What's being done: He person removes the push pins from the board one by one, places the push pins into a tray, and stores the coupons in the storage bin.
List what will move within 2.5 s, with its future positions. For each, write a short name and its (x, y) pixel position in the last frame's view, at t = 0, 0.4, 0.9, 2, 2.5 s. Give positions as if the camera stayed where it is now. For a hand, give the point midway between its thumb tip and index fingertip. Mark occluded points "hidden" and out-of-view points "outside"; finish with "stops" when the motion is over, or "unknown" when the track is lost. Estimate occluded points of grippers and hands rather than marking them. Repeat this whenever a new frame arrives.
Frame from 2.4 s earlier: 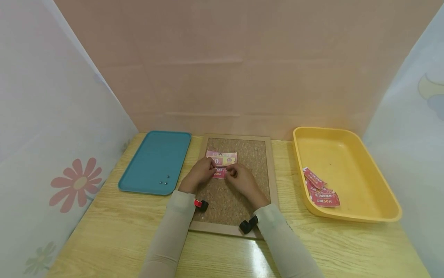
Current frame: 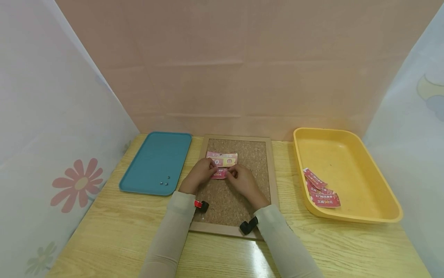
right hand: (230, 174) (230, 176) (231, 177) (231, 176) (243, 176)

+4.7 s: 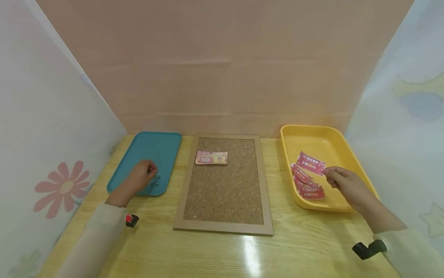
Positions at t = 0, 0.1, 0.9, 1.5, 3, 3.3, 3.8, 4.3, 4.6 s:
pink coupon: (311, 164) (313, 165) (312, 172) (313, 176) (308, 188) (308, 188) (308, 188) (308, 188) hidden
small metal push pin: (156, 171) (157, 171) (155, 177) (154, 179) (155, 181) (157, 180) hidden hidden hidden
left hand: (158, 172) (157, 172) (155, 177) (154, 180) (155, 183) (156, 181) (168, 168) (191, 158) (203, 154)
right hand: (332, 177) (332, 178) (332, 179) (333, 182) (329, 182) (323, 178) (311, 163) (277, 149) (259, 147)

